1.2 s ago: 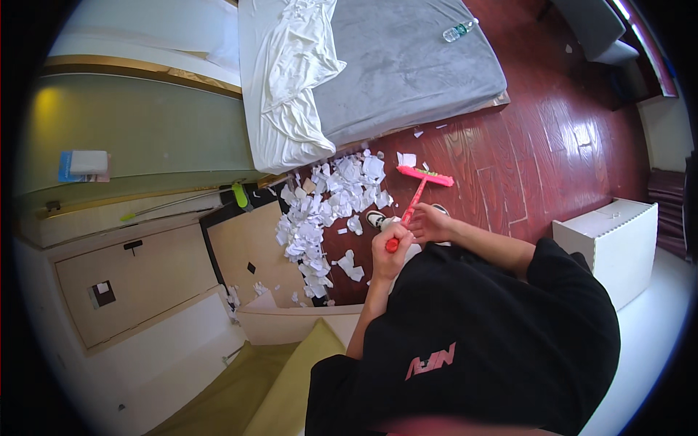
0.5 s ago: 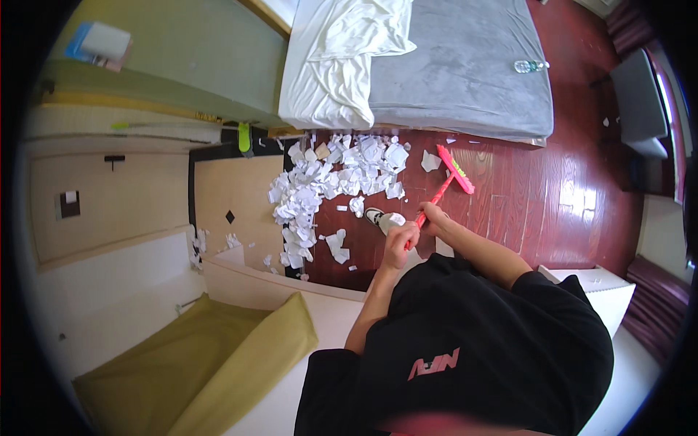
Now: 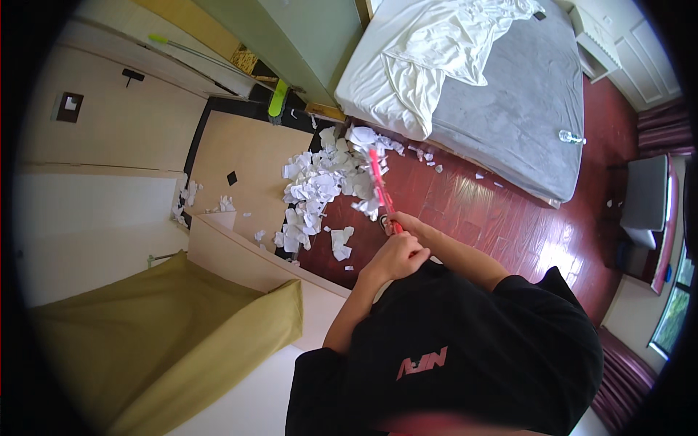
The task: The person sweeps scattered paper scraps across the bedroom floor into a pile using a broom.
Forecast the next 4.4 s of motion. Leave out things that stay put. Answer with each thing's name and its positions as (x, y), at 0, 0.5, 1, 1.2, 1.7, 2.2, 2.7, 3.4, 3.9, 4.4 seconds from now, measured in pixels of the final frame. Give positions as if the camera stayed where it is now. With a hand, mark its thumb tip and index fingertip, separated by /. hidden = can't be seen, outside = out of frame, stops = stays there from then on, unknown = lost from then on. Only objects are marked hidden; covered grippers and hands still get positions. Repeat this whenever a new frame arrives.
red and pink broom: (383, 196) (412, 200) (380, 191) (325, 184) (256, 202) (327, 197) (373, 181) (317, 133) (298, 120) (297, 164)
pile of white paper scraps: (327, 180) (323, 185) (323, 185) (312, 184) (311, 187) (318, 180) (318, 180) (316, 177) (310, 171) (315, 185)
left hand: (425, 249)/(412, 256) (376, 239)/(370, 248) (362, 234)/(358, 238) (323, 239)/(318, 243) (264, 254)/(260, 261) (308, 266)/(306, 273) (368, 226)/(363, 229) (303, 168)/(304, 176) (331, 150)/(321, 156) (330, 214)/(318, 220)
right hand: (382, 219)/(388, 222) (390, 211)/(391, 216) (380, 208)/(380, 212) (332, 211)/(333, 212) (272, 228)/(273, 230) (325, 226)/(326, 227) (361, 202)/(363, 206) (311, 174)/(312, 176) (309, 159)/(312, 164) (307, 200)/(308, 202)

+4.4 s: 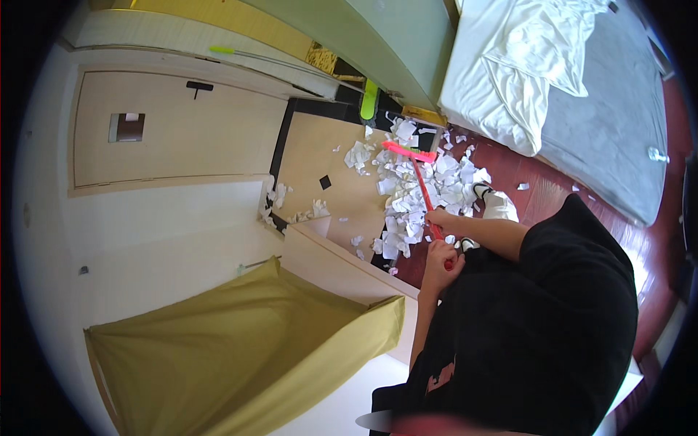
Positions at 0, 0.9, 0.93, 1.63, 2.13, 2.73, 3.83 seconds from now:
red and pink broom: (422, 187) (531, 270) (534, 270) (585, 301) (545, 261) (539, 263) (455, 178)
left hand: (463, 257)/(451, 263) (494, 315)/(490, 321) (502, 323)/(497, 328) (561, 343)/(551, 346) (551, 362)/(540, 362) (503, 287)/(492, 298) (450, 243)/(447, 248)
right hand: (425, 220)/(426, 223) (498, 278)/(501, 283) (501, 279)/(504, 284) (550, 294)/(552, 297) (527, 286)/(532, 290) (509, 254)/(509, 257) (446, 200)/(449, 205)

